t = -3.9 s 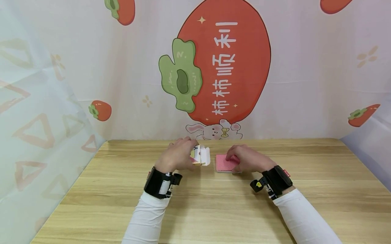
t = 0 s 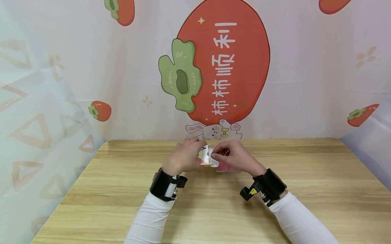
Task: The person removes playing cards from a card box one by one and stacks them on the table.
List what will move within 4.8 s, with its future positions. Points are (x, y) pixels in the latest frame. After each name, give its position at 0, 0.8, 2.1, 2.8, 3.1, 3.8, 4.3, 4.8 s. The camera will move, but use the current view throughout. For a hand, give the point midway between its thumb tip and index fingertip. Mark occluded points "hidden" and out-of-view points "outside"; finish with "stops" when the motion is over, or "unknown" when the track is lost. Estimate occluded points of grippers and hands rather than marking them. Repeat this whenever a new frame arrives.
right hand: (210, 158) (209, 160) (217, 154) (209, 159) (210, 161) (212, 160) (212, 165) (211, 165)

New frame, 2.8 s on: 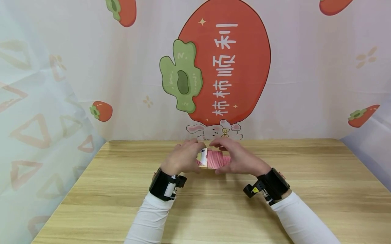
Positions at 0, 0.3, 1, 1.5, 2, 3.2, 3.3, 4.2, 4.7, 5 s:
pink-backed playing card: (214, 159) (215, 160) (216, 159) (216, 159) (217, 160) (226, 152) (229, 151) (230, 158) (229, 161) (229, 162)
left hand: (200, 161) (200, 161) (199, 160) (199, 160) (199, 161) (192, 159) stops
right hand: (210, 159) (211, 161) (212, 161) (213, 165) (212, 166) (225, 158) (227, 156) (229, 163) (227, 167) (227, 168)

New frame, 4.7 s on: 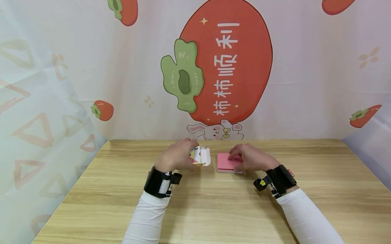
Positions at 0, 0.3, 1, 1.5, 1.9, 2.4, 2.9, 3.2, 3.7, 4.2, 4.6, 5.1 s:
right hand: (228, 167) (228, 168) (228, 169) (228, 169) (229, 169) (229, 169) (228, 170) (228, 170) (227, 170) (226, 169) (223, 155) (210, 157)

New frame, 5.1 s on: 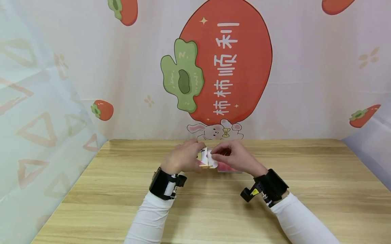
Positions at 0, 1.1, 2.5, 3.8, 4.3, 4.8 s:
right hand: (210, 157) (210, 161) (215, 161) (215, 149) (210, 159) (210, 159)

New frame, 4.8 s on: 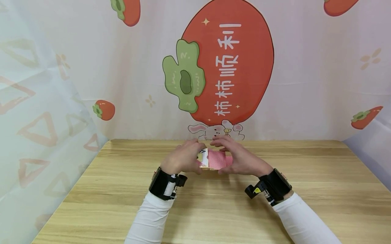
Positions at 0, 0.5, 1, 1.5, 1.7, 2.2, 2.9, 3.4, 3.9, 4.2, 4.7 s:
white playing card box: (203, 159) (201, 157) (200, 156) (200, 157) (200, 157) (201, 157) (197, 157) stops
pink-backed playing card: (217, 160) (218, 160) (219, 159) (219, 160) (219, 160) (220, 159) (225, 152) (231, 151) (232, 157) (231, 160) (230, 161)
left hand: (200, 162) (199, 161) (197, 161) (198, 161) (198, 161) (198, 161) (195, 161) stops
right hand: (212, 159) (213, 159) (214, 160) (215, 168) (215, 168) (217, 167) (222, 159) (228, 157) (229, 163) (228, 165) (228, 167)

